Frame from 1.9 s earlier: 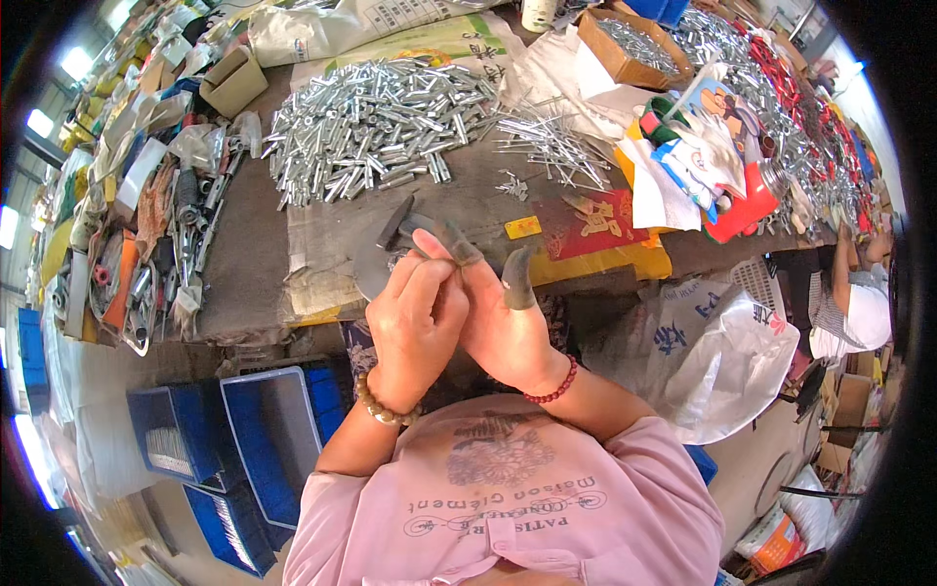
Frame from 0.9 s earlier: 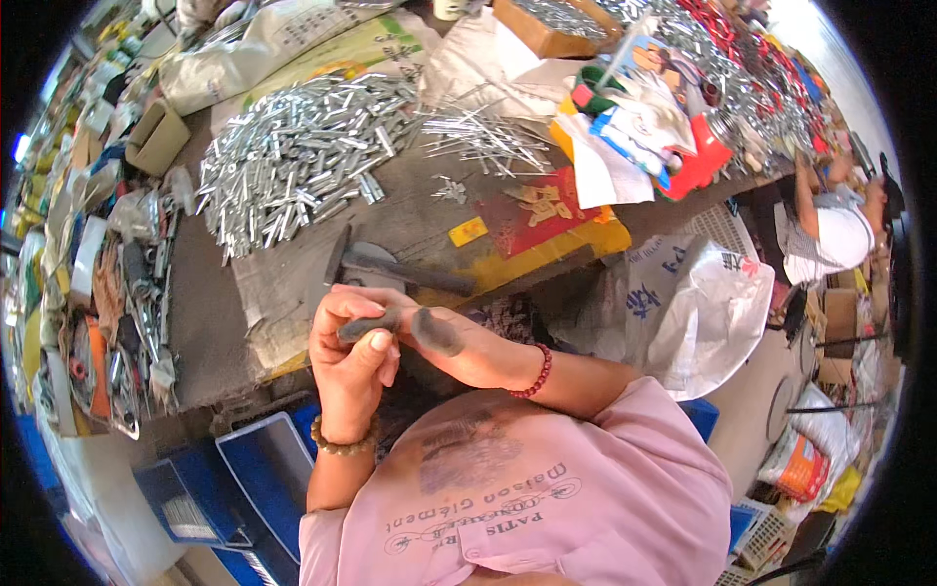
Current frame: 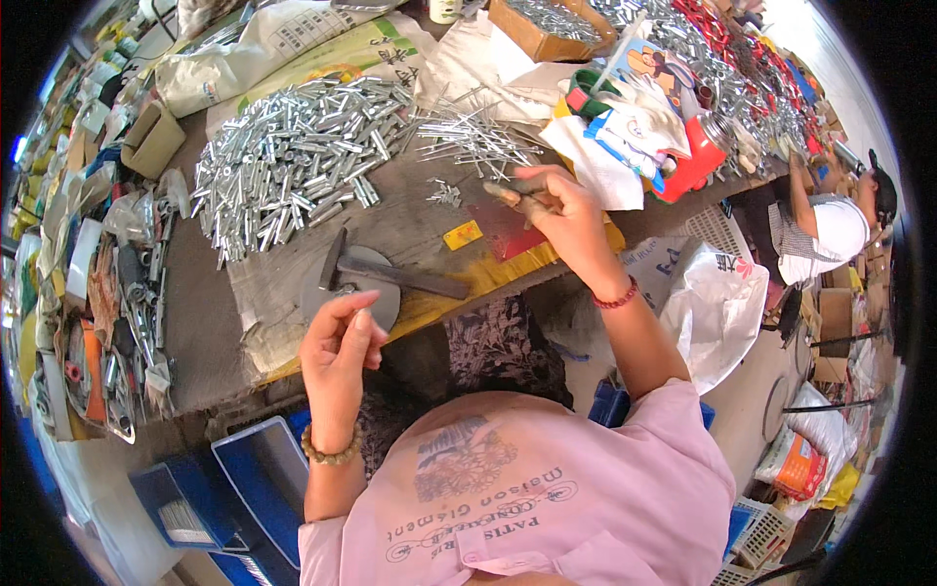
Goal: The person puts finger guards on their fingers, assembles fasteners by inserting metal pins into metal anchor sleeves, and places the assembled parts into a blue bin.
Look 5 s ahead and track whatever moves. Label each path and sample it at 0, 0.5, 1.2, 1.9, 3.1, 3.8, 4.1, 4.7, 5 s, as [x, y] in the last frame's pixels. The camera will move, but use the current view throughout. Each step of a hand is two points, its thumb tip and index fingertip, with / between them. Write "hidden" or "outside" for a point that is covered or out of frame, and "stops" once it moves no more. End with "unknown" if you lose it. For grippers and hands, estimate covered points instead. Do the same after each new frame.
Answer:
yellowish-brown finger guard: [505, 193] [375, 269] [381, 281] [387, 277] [395, 282] [369, 272] [415, 253] [361, 217] [361, 217]
dark gray finger guard: [527, 185] [448, 229] [438, 228] [433, 231] [440, 234] [446, 233] [452, 236] [442, 259] [438, 263]
left hand: [364, 316]/[369, 294] [353, 273]/[363, 271] [352, 285]/[360, 279] [361, 282]/[373, 254] [354, 289]/[376, 260] [334, 269]/[348, 264] [401, 243]/[398, 235] [402, 269]/[402, 255] [397, 270]/[395, 262]
right hand: [524, 205]/[518, 192] [469, 227]/[418, 241] [482, 225]/[415, 261] [493, 217]/[401, 227] [517, 212]/[416, 225] [528, 214]/[427, 225] [535, 212]/[429, 228] [521, 235]/[415, 260] [513, 250]/[412, 269]

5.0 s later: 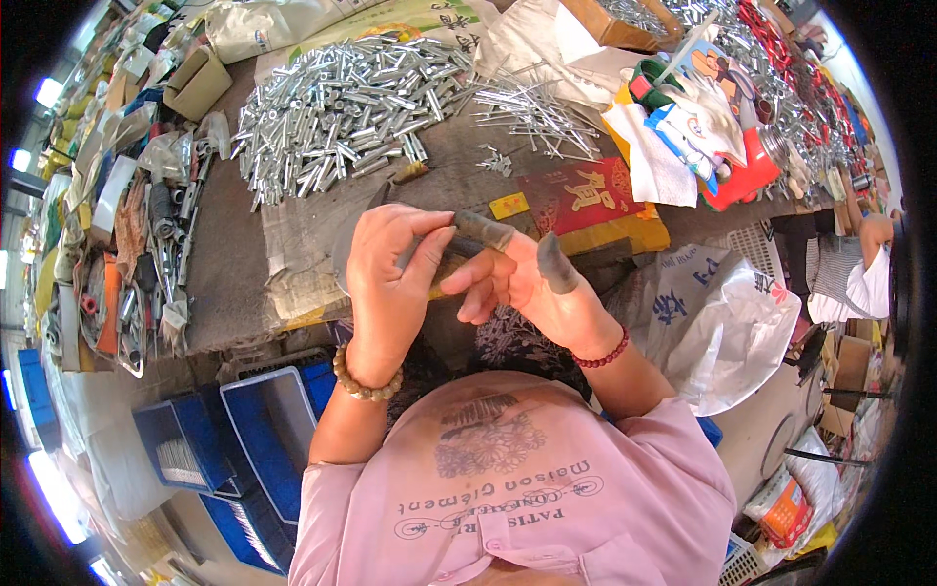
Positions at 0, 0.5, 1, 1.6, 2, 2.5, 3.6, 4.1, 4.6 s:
dark gray finger guard: [482, 230] [429, 233] [416, 227] [431, 236] [420, 234] [436, 247] [404, 225] [401, 236] [415, 244]
left hand: [437, 232]/[436, 223] [402, 231]/[403, 231] [374, 244]/[370, 243] [391, 252]/[389, 245] [427, 264]/[422, 260] [437, 284]/[436, 282] [421, 254]/[416, 254] [422, 262]/[415, 258] [435, 277]/[427, 273]
right hand: [562, 226]/[454, 232] [523, 270]/[446, 253] [565, 237]/[497, 179] [560, 249]/[482, 185] [533, 313]/[465, 200] [489, 344]/[466, 214] [446, 323]/[427, 266] [462, 330]/[451, 199] [446, 340]/[447, 219]

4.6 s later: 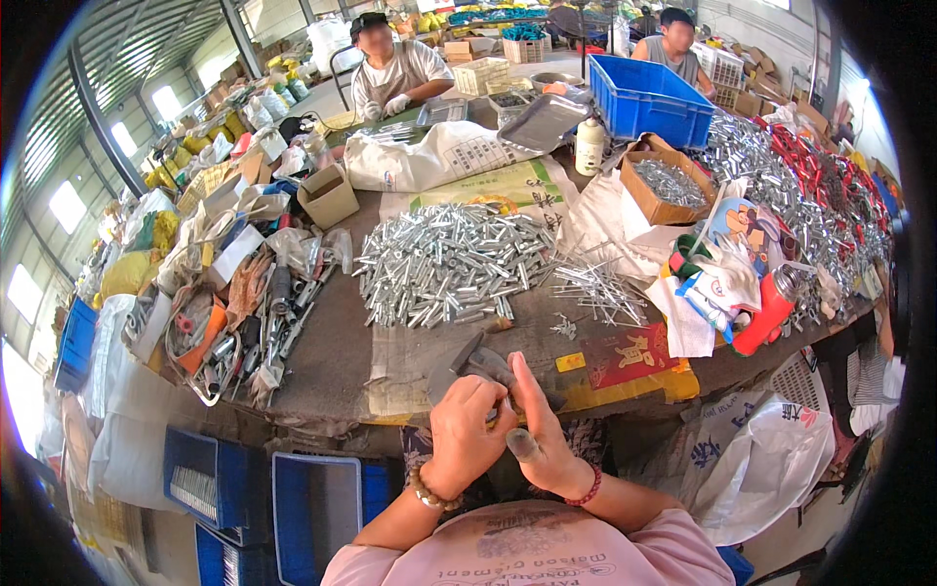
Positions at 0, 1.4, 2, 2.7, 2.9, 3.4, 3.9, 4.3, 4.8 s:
left hand: [504, 400]/[500, 395] [490, 399]/[490, 398] [494, 403]/[498, 398] [490, 399]/[489, 395] [486, 397]/[481, 391] [471, 394]/[469, 388] [478, 398]/[482, 394] [476, 397]/[480, 392] [461, 402]/[463, 405]
right hand: [505, 441]/[521, 359] [577, 383]/[527, 338] [559, 372]/[511, 345] [577, 403]/[541, 335] [510, 456]/[516, 361] [510, 445]/[486, 416] [506, 431]/[497, 412] [507, 427]/[495, 402] [507, 431]/[489, 422]

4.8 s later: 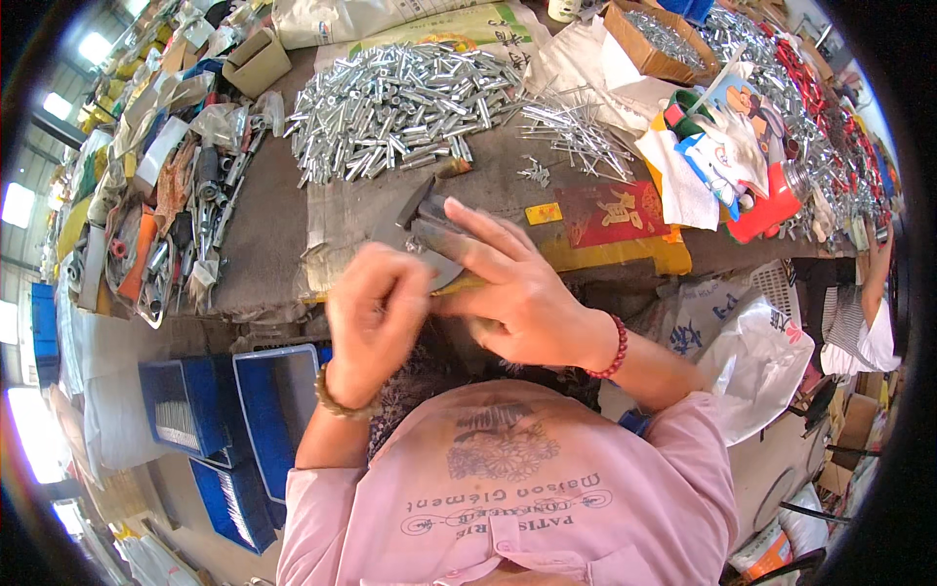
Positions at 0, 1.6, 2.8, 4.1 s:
left hand: [414, 272]/[417, 275] [410, 272]/[412, 258] [446, 270]/[441, 261] [446, 275]/[446, 258]
right hand: [473, 306]/[450, 295] [585, 282]/[457, 199] [491, 344]/[487, 202] [439, 357]/[444, 228]

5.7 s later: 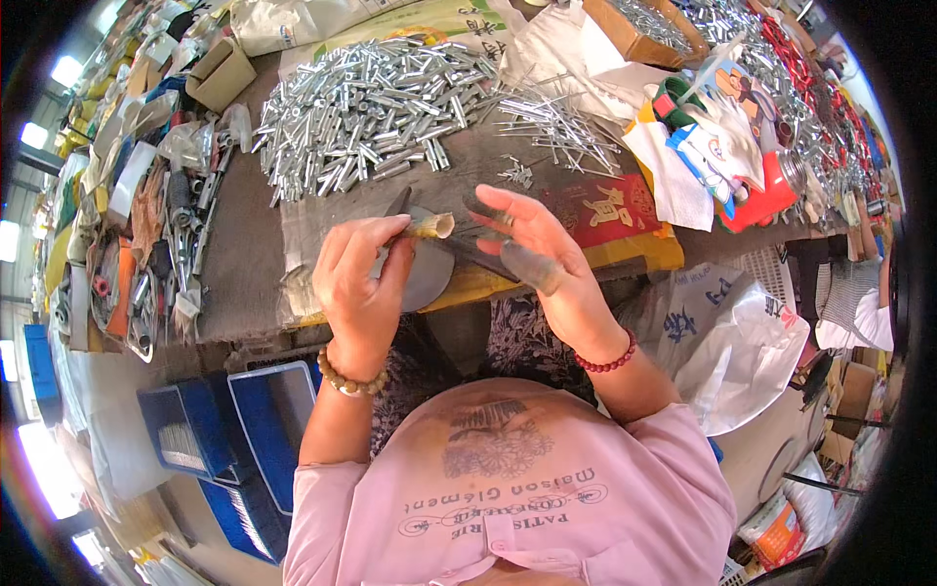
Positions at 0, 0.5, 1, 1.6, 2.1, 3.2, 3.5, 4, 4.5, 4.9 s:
yellowish-brown finger guard: [430, 226] [448, 247] [456, 258] [468, 239] [483, 321] [447, 270] [431, 271] [427, 278] [437, 258] [442, 261]
dark gray finger guard: [485, 208] [500, 210] [491, 230] [484, 236] [478, 242] [468, 368] [452, 368] [446, 366] [460, 365] hidden
left hand: [401, 239]/[402, 222] [419, 260]/[418, 226] [439, 256]/[448, 212] [458, 270]/[456, 264] [432, 281]/[444, 274] [445, 294]/[451, 286] [428, 304]/[433, 298] [433, 299]/[433, 288] [441, 299]/[442, 293] [432, 298]/[432, 287]
right hand: [503, 255]/[488, 187] [472, 311]/[458, 242] [481, 360]/[450, 255] [522, 344]/[463, 234] [558, 301]/[467, 314] [554, 253]/[431, 267] [534, 274]/[420, 275] [515, 307]/[418, 274] [528, 300]/[426, 259] [476, 329]/[451, 271]

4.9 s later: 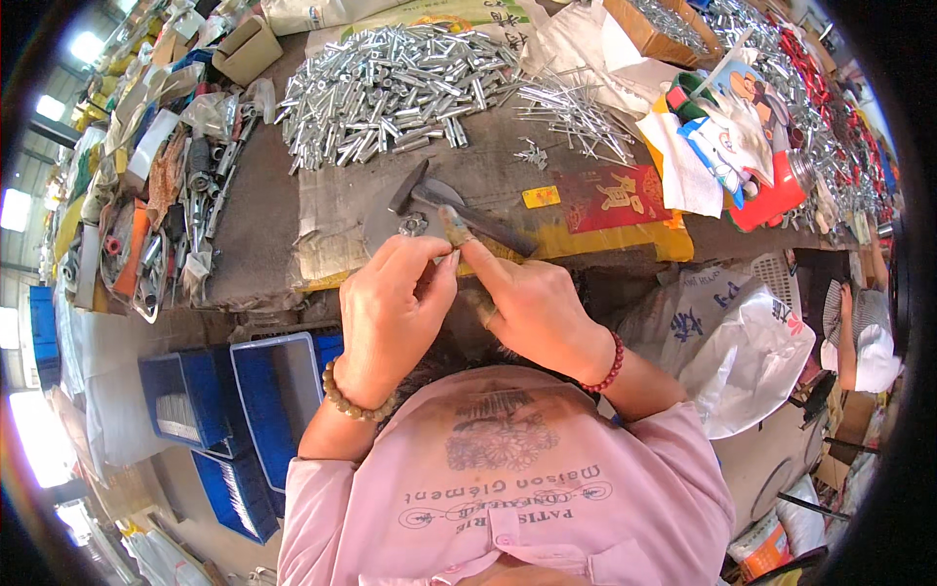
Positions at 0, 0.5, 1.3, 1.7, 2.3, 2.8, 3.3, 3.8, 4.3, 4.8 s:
yellowish-brown finger guard: [454, 226] [447, 226] [432, 207] [425, 213] [435, 301] [441, 337] [431, 330] [428, 331] [425, 338] [404, 237]
dark gray finger guard: hidden hidden hidden hidden [463, 339] [465, 365] [461, 351] [456, 351] [476, 368] [419, 337]
left hand: [441, 262]/[442, 250] [473, 298]/[483, 292] [426, 234]/[422, 225] [442, 241]/[421, 232] [418, 288]/[429, 278] [433, 318]/[440, 309] [420, 317]/[423, 317] [414, 315]/[419, 310] [422, 323]/[423, 322] [406, 266]/[410, 264]
right hand: [483, 301]/[462, 238] [471, 290]/[449, 222] [451, 260]/[441, 217] [440, 261]/[425, 212] [462, 299]/[433, 333] [457, 310]/[453, 346] [451, 307]/[427, 341] [444, 299]/[427, 338] [452, 313]/[432, 352] [460, 270]/[395, 243]

